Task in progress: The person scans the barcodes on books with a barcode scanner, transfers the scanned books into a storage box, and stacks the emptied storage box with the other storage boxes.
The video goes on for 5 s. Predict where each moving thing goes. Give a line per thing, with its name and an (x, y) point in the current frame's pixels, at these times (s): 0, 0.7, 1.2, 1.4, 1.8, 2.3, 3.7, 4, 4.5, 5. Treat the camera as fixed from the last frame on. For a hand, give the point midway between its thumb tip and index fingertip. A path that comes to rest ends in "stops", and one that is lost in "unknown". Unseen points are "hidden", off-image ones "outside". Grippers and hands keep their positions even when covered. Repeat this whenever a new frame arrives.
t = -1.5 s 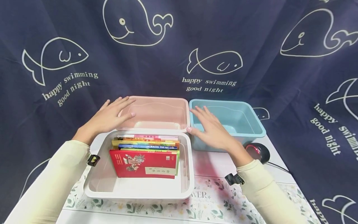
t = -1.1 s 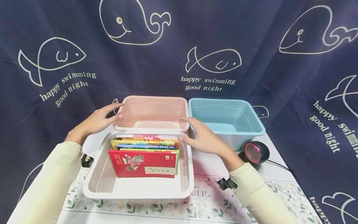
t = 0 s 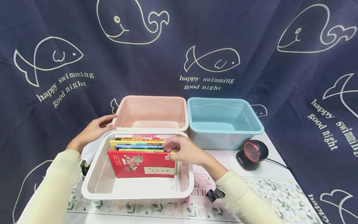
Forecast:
red book: (142, 164) (142, 165) (141, 166) (141, 167) (145, 167) (142, 169) (176, 128) (195, 129) (225, 139) (240, 155)
right hand: (168, 153) (160, 158) (157, 161) (157, 160) (159, 156) (159, 159) (204, 120) (220, 122) (251, 136) (268, 155)

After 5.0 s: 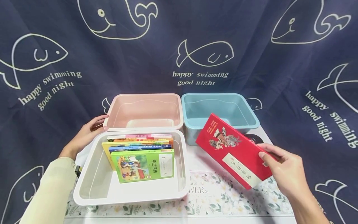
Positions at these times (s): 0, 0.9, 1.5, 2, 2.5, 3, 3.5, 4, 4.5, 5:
red book: (236, 151) (247, 171) (245, 167) (241, 140) (221, 116) (191, 103) (158, 98) (145, 107) (138, 121) (136, 125)
right hand: (264, 150) (276, 172) (272, 168) (273, 141) (253, 111) (218, 93) (182, 86) (164, 96) (156, 115) (156, 124)

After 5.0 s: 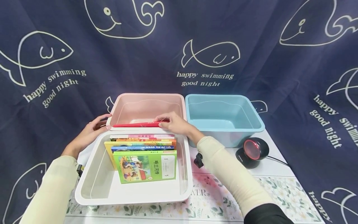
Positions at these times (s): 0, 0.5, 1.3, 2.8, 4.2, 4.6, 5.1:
green book: (146, 167) (146, 167) (146, 167) (146, 169) (140, 174) (140, 162) (151, 143)
right hand: (159, 124) (160, 127) (171, 138) (162, 157) (150, 159) (154, 148) (172, 128)

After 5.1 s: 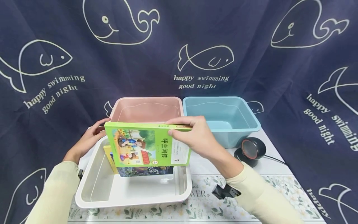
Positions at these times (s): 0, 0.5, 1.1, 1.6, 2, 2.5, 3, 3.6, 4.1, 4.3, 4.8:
green book: (149, 144) (182, 132) (232, 145) (243, 168) (248, 176) (248, 176) (244, 158) (215, 119) (180, 105) (166, 103) (147, 106)
right hand: (170, 129) (206, 120) (258, 139) (267, 161) (267, 172) (269, 176) (270, 157) (243, 112) (200, 94) (186, 93) (164, 96)

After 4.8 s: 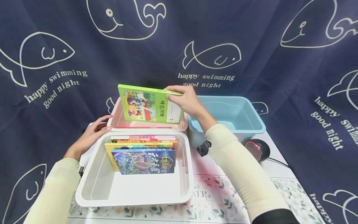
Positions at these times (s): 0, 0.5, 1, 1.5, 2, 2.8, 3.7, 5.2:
green book: (151, 105) (147, 116) (145, 122) (146, 124) (149, 125) stops
dark blue book: (144, 161) (144, 161) (144, 161) (144, 161) (144, 161) (144, 161) (140, 163) (142, 150)
right hand: (168, 94) (163, 108) (161, 122) (160, 125) (161, 123) (170, 145) (155, 153) (162, 138)

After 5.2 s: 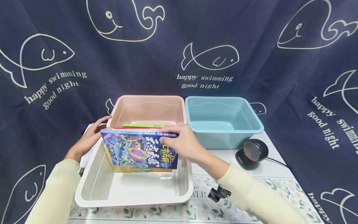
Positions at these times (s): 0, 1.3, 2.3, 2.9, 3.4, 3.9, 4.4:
dark blue book: (142, 150) (224, 133) (253, 180) (256, 179) (250, 155) (234, 129) (205, 108)
right hand: (161, 138) (252, 129) (278, 181) (280, 179) (279, 155) (264, 126) (231, 101)

